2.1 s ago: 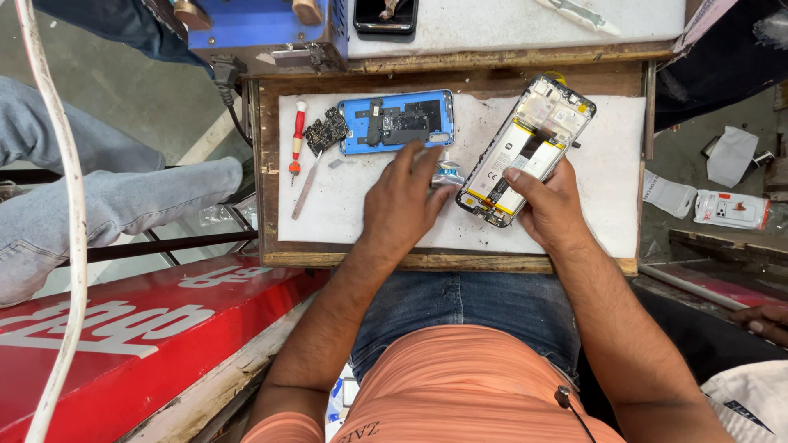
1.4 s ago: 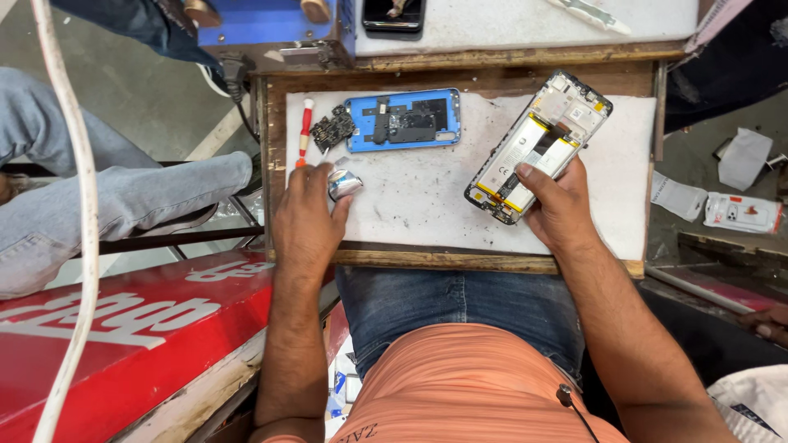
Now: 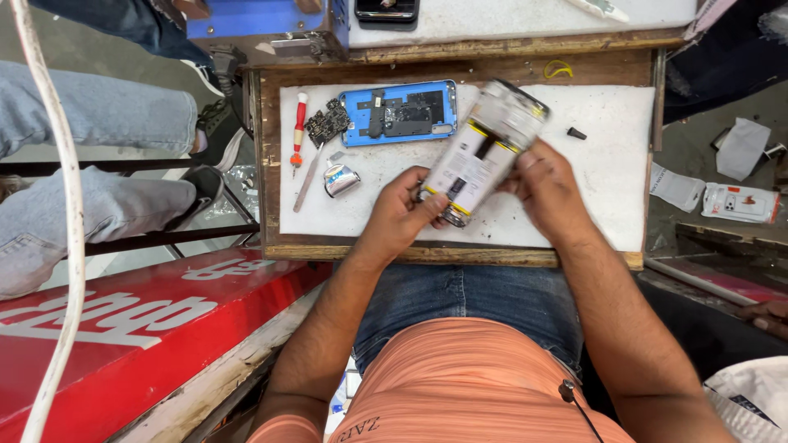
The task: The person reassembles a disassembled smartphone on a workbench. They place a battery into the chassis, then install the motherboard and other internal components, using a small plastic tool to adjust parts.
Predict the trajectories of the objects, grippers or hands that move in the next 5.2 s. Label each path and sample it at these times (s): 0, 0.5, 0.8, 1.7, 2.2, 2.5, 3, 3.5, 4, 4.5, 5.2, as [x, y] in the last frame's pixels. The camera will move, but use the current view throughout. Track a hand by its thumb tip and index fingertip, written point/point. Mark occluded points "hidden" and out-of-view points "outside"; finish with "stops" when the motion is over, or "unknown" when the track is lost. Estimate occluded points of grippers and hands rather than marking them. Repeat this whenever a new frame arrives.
phone chassis with battery: [484, 153] [445, 131] [458, 131] [495, 166] [484, 176] [484, 176] [483, 171] [495, 173] [497, 176] [517, 176] [517, 176]
black phone motherboard: [326, 123] [326, 123] [326, 123] [326, 123] [326, 123] [337, 118] [340, 119] [392, 152] [403, 172] [442, 178] [448, 181]
left hand: [445, 198]/[446, 186] [422, 180]/[427, 171] [436, 180]/[437, 172] [466, 199]/[457, 189] [435, 197]/[413, 183] [347, 143]/[326, 102] [351, 139]/[330, 94] [396, 174]/[384, 122] [390, 178]/[409, 143] [442, 200]/[431, 156] [439, 190]/[439, 177]
right hand: [518, 153]/[505, 154] [521, 149]/[506, 130] [539, 171]/[523, 159] [645, 134]/[667, 101] unknown

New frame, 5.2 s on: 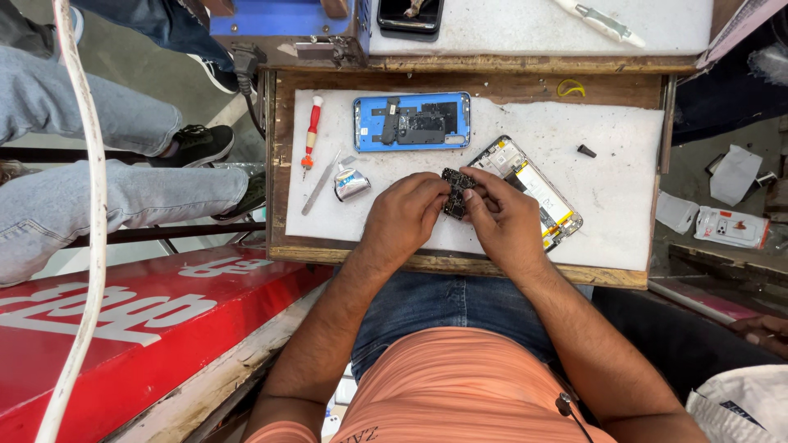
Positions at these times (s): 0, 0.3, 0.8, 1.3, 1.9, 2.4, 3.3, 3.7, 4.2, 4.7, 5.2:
phone chassis with battery: [526, 192] [526, 192] [526, 192] [526, 192] [526, 192] [526, 192] [526, 192] [526, 192] [526, 192] [510, 182] [550, 193]
black phone motherboard: [457, 192] [457, 192] [454, 192] [452, 194] [462, 186] [455, 195] [460, 184] [462, 184] [455, 191] [435, 179] [491, 195]
small oblong black camera module: hidden hidden hidden hidden hidden hidden [439, 183] [436, 186] [417, 187] [398, 188] [379, 188]
left hand: [444, 200]/[446, 186] [444, 199]/[444, 188] [442, 199]/[442, 187] [440, 202]/[442, 193] [433, 202]/[435, 179] [438, 186]/[437, 180] [453, 183]/[447, 172] [449, 183]/[445, 178] [427, 197]/[420, 172] [422, 192]/[419, 169] [472, 206]/[475, 174]
right hand: [466, 196]/[463, 171] [465, 194]/[462, 170] [465, 196]/[462, 172] [463, 199]/[460, 174] [479, 185]/[476, 163] [467, 200]/[466, 209] [455, 201]/[465, 207] [456, 199]/[465, 210] [458, 201]/[461, 212] [501, 213]/[509, 160] [495, 178]/[478, 145]

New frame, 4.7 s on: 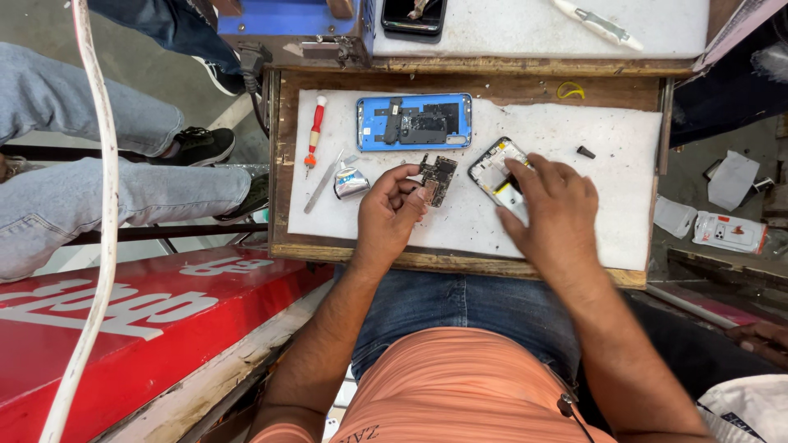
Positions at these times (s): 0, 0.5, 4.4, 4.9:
phone chassis with battery: [510, 182] [569, 195] stops
black phone motherboard: [436, 180] [492, 195] [472, 197] [473, 197]
small oblong black camera module: [400, 187] [381, 188] stops
left hand: [423, 193]/[420, 170] [472, 207]/[476, 175] unknown
right hand: [501, 213]/[509, 161] [496, 178]/[479, 146] [496, 141]/[443, 153] [501, 142]/[446, 155]

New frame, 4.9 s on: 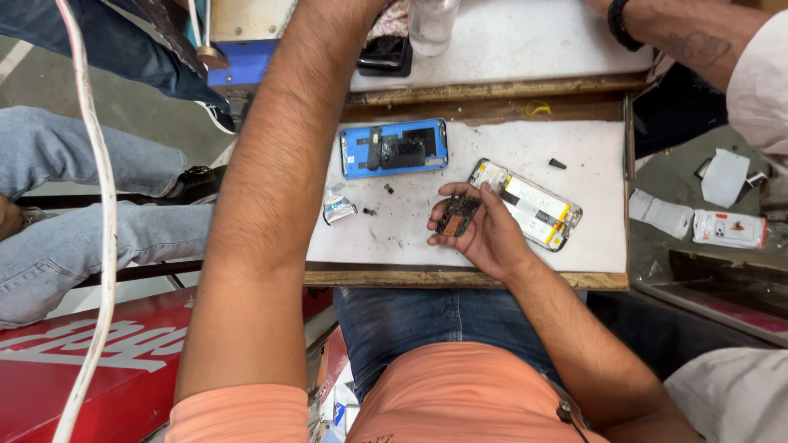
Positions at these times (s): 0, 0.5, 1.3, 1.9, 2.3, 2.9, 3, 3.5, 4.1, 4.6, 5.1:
black phone motherboard: [458, 214] [468, 206] [494, 212] [507, 207] [504, 207] [507, 207] [512, 204] [541, 187] [543, 183] [542, 185] [519, 189]
white toothbrush: hidden hidden [438, 308] [489, 209] [490, 201] [504, 222] [509, 224] [519, 221] [520, 213] [513, 217] [520, 199]
right hand: [479, 160]/[429, 176] [498, 157]/[448, 171] [527, 175]/[489, 195] [524, 182]/[501, 194] [524, 182]/[502, 194] [532, 182]/[505, 172] [542, 177]/[511, 172] [584, 149]/[536, 180] [572, 145]/[538, 178] [573, 145]/[545, 169] [555, 151]/[527, 178]

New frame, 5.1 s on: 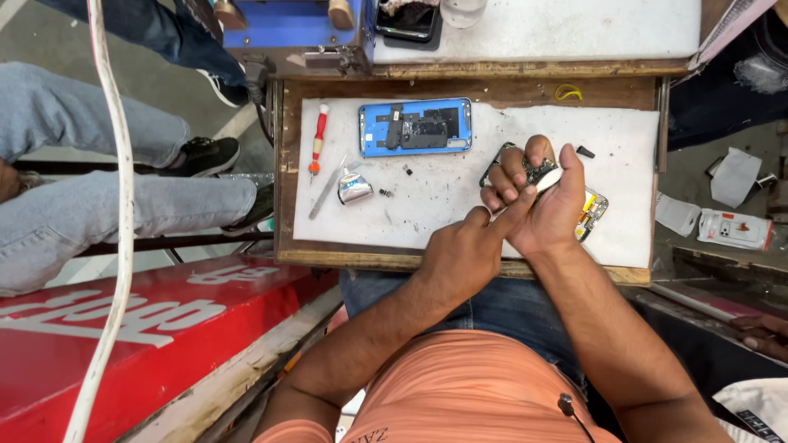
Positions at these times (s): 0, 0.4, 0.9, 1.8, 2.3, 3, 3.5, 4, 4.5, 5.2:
black phone motherboard: [538, 177] [538, 188] [526, 193] [530, 197] [535, 196] [540, 170] [542, 167] [533, 167] [546, 168] [528, 171]
white toothbrush: [538, 187] [538, 194] [515, 225] [512, 186] [520, 197] [522, 201] [515, 199] [521, 187] [518, 203] [516, 192]
left hand: [493, 240]/[526, 204] [486, 238]/[516, 199] [491, 244]/[520, 204] [485, 242]/[510, 203] [488, 247]/[513, 205] [483, 252]/[515, 212] [483, 241]/[517, 201] [492, 232]/[521, 190] [485, 245]/[519, 204] [487, 234]/[518, 196]
right hand: [579, 139]/[548, 166] [587, 149]/[532, 177] [602, 164]/[518, 161] [598, 163]/[520, 152] [596, 162]/[527, 157] [569, 138]/[555, 114] [562, 136]/[554, 113] [549, 140]/[539, 122] [595, 122]/[558, 115] [587, 129]/[536, 131]

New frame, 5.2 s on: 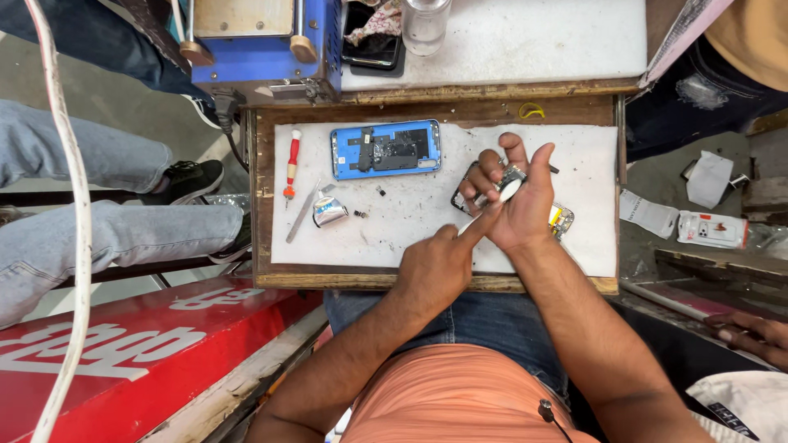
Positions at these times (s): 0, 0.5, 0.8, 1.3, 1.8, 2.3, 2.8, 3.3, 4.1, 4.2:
white toothbrush: [492, 206] [499, 187] [503, 199] [493, 214] [483, 180] [498, 194] [500, 195] [492, 194] [494, 201] [488, 208]
left hand: [467, 247]/[494, 210] [469, 236]/[492, 195] [471, 242]/[496, 200] [469, 244]/[494, 200] [463, 239]/[484, 197] [469, 248]/[494, 205] [470, 243]/[494, 204] [465, 249]/[486, 208] [469, 248]/[489, 207] [466, 258]/[487, 219]
right hand: [556, 143]/[508, 146] [560, 148]/[501, 154] [563, 151]/[500, 147] [564, 149]/[503, 141] [563, 149]/[502, 138] [561, 143]/[507, 135] [566, 145]/[515, 135] [558, 144]/[515, 137] [557, 143]/[522, 137] [564, 140]/[528, 135]

